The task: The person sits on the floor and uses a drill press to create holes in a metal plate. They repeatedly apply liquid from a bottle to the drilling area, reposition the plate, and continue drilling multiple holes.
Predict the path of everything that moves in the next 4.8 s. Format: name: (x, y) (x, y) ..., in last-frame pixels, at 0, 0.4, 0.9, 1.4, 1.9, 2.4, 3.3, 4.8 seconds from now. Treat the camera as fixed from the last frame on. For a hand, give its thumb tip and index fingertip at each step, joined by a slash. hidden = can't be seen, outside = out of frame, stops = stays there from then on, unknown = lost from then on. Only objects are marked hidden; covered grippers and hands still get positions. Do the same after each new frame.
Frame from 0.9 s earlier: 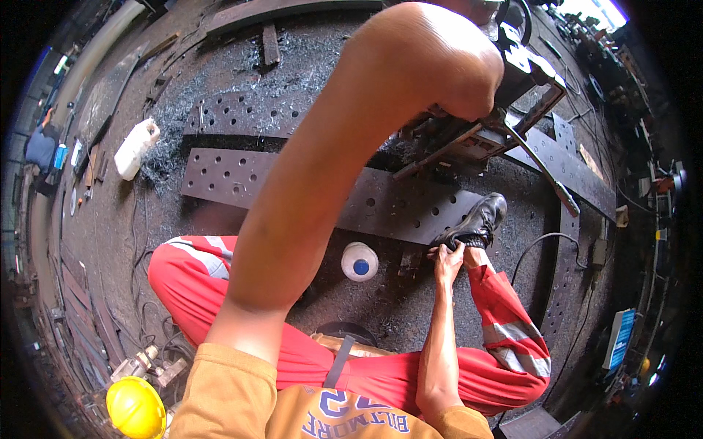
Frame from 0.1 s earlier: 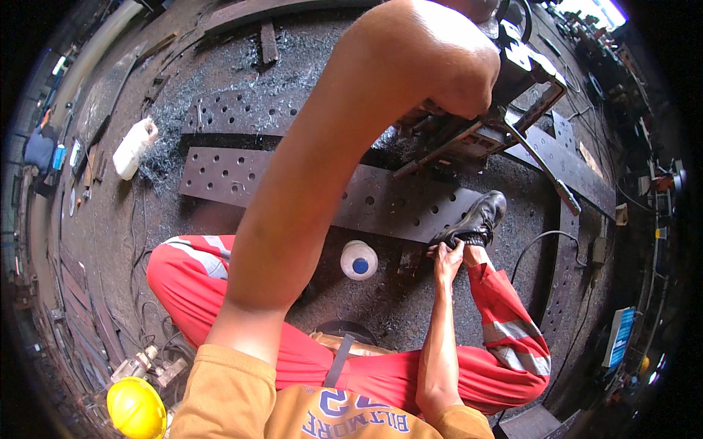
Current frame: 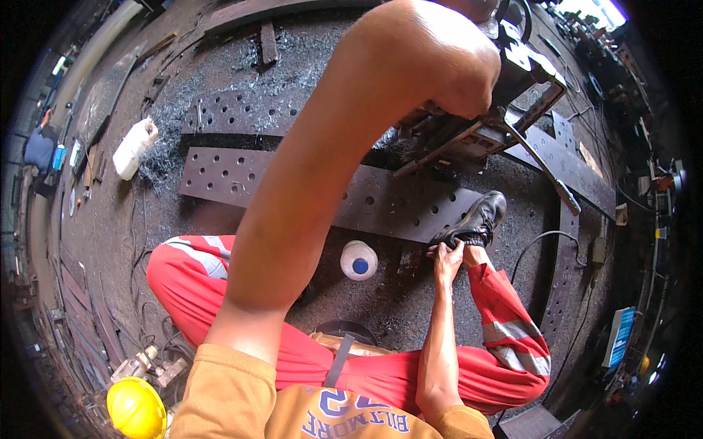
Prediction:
left hand: (476, 82)/(480, 76) (477, 78)/(482, 72) (479, 74)/(483, 66) (474, 75)/(478, 68) (471, 76)/(476, 68) (465, 77)/(467, 70) (466, 83)/(461, 77) (471, 103)/(476, 88)
right hand: (442, 242)/(451, 236) (442, 242)/(452, 236) (442, 242)/(451, 236) (442, 243)/(453, 237) (377, 274)/(373, 242) (347, 270)/(363, 240) (371, 238)/(365, 244) (368, 243)/(366, 248)

